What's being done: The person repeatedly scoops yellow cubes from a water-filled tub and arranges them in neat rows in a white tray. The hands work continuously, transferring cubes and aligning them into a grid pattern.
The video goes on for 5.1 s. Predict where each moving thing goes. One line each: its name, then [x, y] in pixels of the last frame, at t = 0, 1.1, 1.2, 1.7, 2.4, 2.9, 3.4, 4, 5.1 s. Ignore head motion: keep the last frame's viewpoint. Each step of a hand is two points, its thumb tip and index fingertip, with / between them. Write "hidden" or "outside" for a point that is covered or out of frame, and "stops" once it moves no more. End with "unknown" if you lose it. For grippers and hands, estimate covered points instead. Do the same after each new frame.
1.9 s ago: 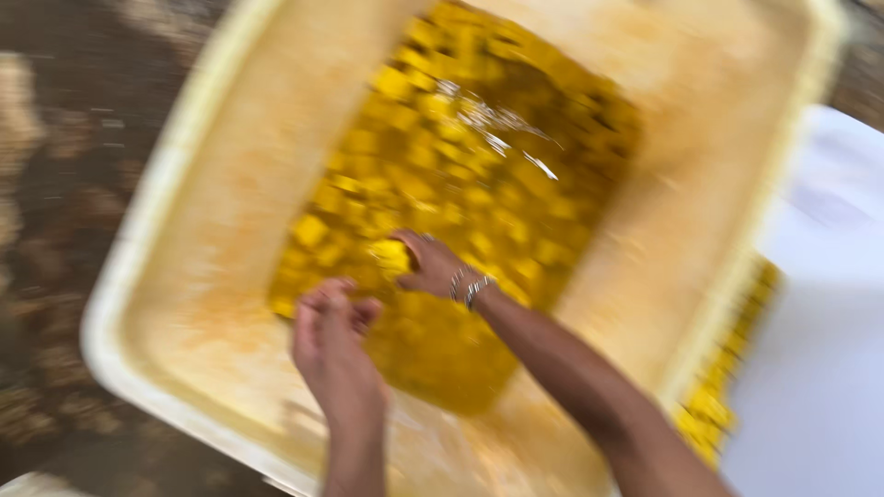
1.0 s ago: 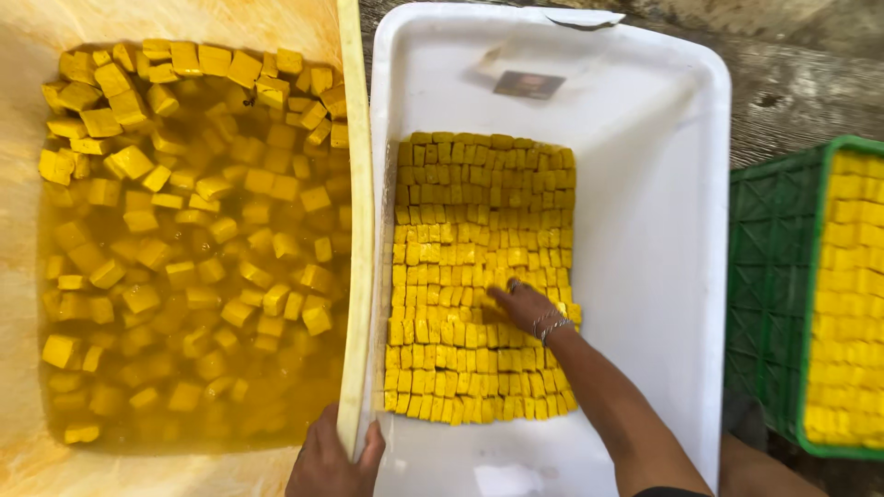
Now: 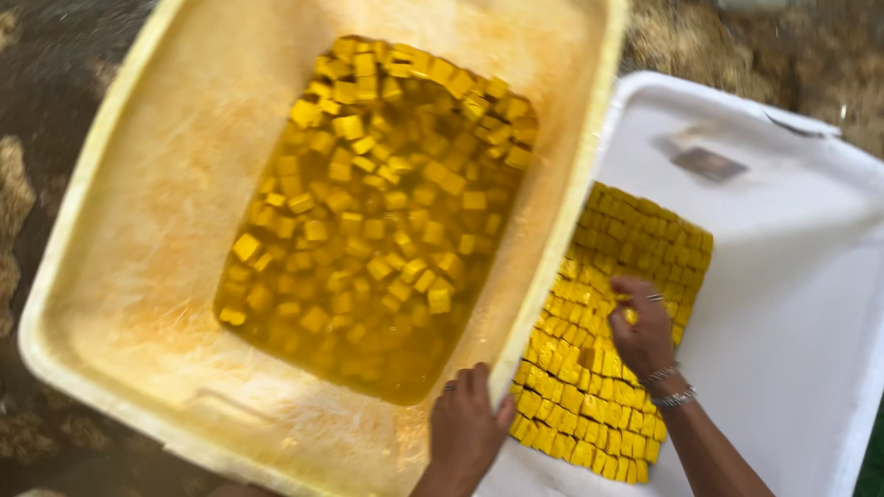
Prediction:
bunch of yellow cubes: hidden [427, 255] [417, 250] [395, 265] [368, 230] [408, 224] [409, 255] [402, 266] [277, 233]
left hand: [509, 400]/[483, 372] [231, 267]/[247, 264] [231, 269]/[247, 265] [218, 268]/[235, 264] [225, 277]/[239, 272] [224, 271]/[239, 268] [235, 267]/[249, 263] [239, 264]/[251, 260] [225, 277]/[252, 253]
right hand: [610, 311]/[608, 286] [425, 264]/[436, 255] [412, 258]/[421, 247] [394, 274]/[399, 255] [365, 253]/[370, 226] [403, 241]/[409, 217] [410, 278]/[411, 245] [415, 286]/[395, 259] [272, 267]/[301, 203]

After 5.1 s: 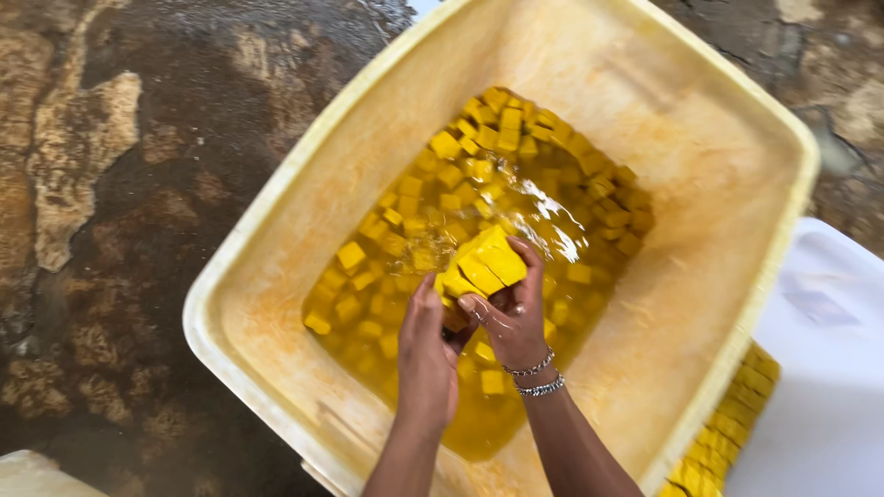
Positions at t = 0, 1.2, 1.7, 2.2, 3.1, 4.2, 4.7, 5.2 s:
bunch of yellow cubes: [482, 266] [684, 430] [612, 420] hidden hidden hidden hidden hidden
bunch of yellow cubes: hidden hidden hidden hidden hidden [536, 300] [505, 291] [506, 285]
left hand: [426, 297]/[436, 273] [500, 342]/[484, 330] [506, 340]/[495, 327] [511, 331]/[515, 324] [411, 301]/[431, 292] [402, 303]/[415, 295] [427, 294]/[444, 288] [421, 295]/[440, 291]
right hand: [470, 300]/[509, 243] [663, 445]/[693, 421] [628, 455]/[609, 417] [621, 443]/[623, 417] [497, 375]/[493, 358] [525, 312]/[540, 298] [499, 314]/[512, 287] [499, 300]/[511, 277]

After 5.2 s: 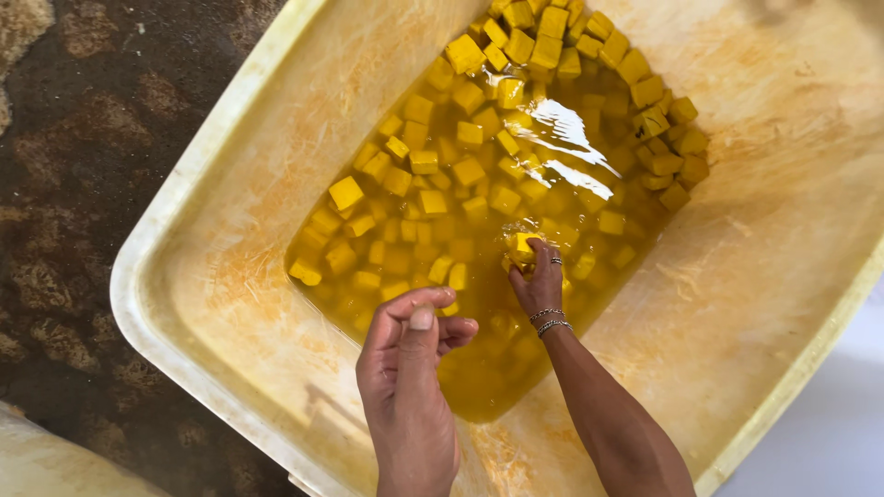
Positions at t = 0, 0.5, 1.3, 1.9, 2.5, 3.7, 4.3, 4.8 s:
bunch of yellow cubes: [524, 248] [488, 238] [512, 216] [593, 387] outside [708, 393] [607, 350] [619, 358]
left hand: [418, 311]/[444, 298] [408, 320]/[429, 305] [444, 307]/[459, 298] [525, 368]/[544, 340] [635, 460]/[665, 448] outside/[755, 445] [716, 481]/[714, 421] [727, 489]/[717, 421]
right hand: [513, 266]/[529, 240] [496, 263]/[484, 235] [492, 230]/[533, 203] [580, 424]/[645, 389] outside [686, 404]/[725, 377] [605, 375]/[596, 348] [606, 390]/[602, 349]

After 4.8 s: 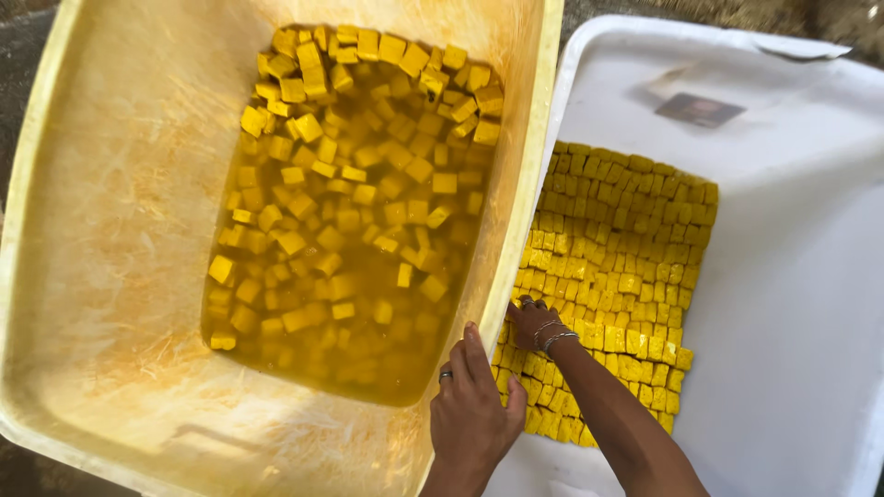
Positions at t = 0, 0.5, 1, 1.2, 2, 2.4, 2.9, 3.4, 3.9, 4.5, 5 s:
left hand: [509, 381]/[466, 325] [427, 424]/[425, 402] [242, 352]/[258, 338] [277, 337]/[290, 323] [351, 334]/[356, 324] [309, 327]/[321, 317] [202, 338]/[224, 327] [112, 354]/[133, 343] [86, 386]/[99, 374] [119, 390]/[136, 375] [126, 386]/[145, 373]
right hand: [519, 334]/[505, 299] [464, 218]/[454, 200] [439, 272]/[440, 257] [418, 247]/[417, 228] [510, 309]/[511, 299] [534, 266]/[534, 258] [414, 267]/[419, 264] [442, 308]/[453, 286] [429, 322]/[425, 301] [370, 295]/[383, 273] [364, 290]/[384, 261]

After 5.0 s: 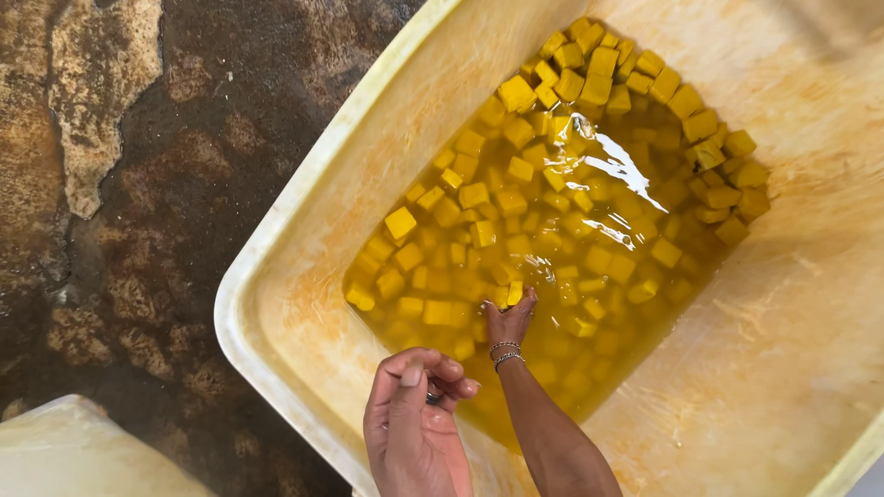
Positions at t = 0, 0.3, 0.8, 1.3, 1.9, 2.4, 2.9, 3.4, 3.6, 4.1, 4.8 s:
bunch of yellow cubes: [507, 294] [534, 304] [503, 286] [486, 284] [587, 381] outside outside [754, 477] [718, 482] [727, 486] hidden
left hand: [410, 375]/[430, 367] [406, 373]/[426, 364] [417, 369]/[437, 362] [439, 360]/[456, 352] [513, 394]/[538, 361] outside outside outside/[797, 457] outside/[803, 461] outside/[801, 456] outside/[766, 466]
right hand: [488, 304]/[525, 288] [520, 302]/[551, 290] [495, 313]/[500, 277] [488, 311]/[490, 276] [557, 421]/[626, 363] outside outside outside/[753, 469] outside/[714, 479] [710, 488]/[709, 469] outside

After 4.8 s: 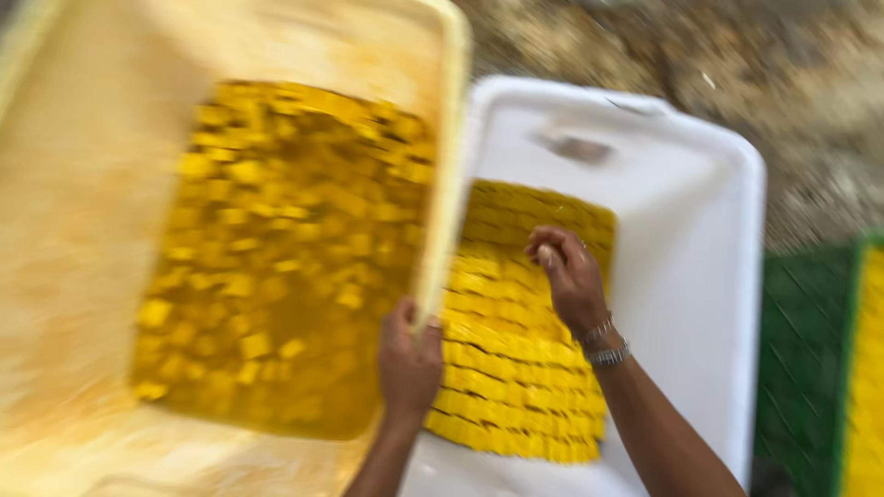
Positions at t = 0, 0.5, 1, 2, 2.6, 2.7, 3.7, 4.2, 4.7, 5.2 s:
bunch of yellow cubes: hidden hidden hidden [326, 311] [275, 271] [274, 279] [247, 301] [268, 327] [252, 312] [245, 376]
left hand: [428, 320]/[404, 300] [151, 366]/[172, 351] [125, 349]/[146, 335] [98, 359]/[123, 342] [91, 440]/[119, 413] [100, 448]/[127, 420] [87, 418]/[105, 400] [81, 417]/[97, 400] [54, 414]/[69, 399] [65, 421]/[81, 403]
right hand: [543, 255]/[537, 244] [355, 274]/[353, 263] [372, 300]/[384, 284] [329, 302]/[328, 294] [278, 287]/[275, 262] [280, 291]/[275, 268] [244, 316]/[246, 286] [292, 338]/[262, 330] [257, 332]/[249, 293] [248, 384]/[244, 369]

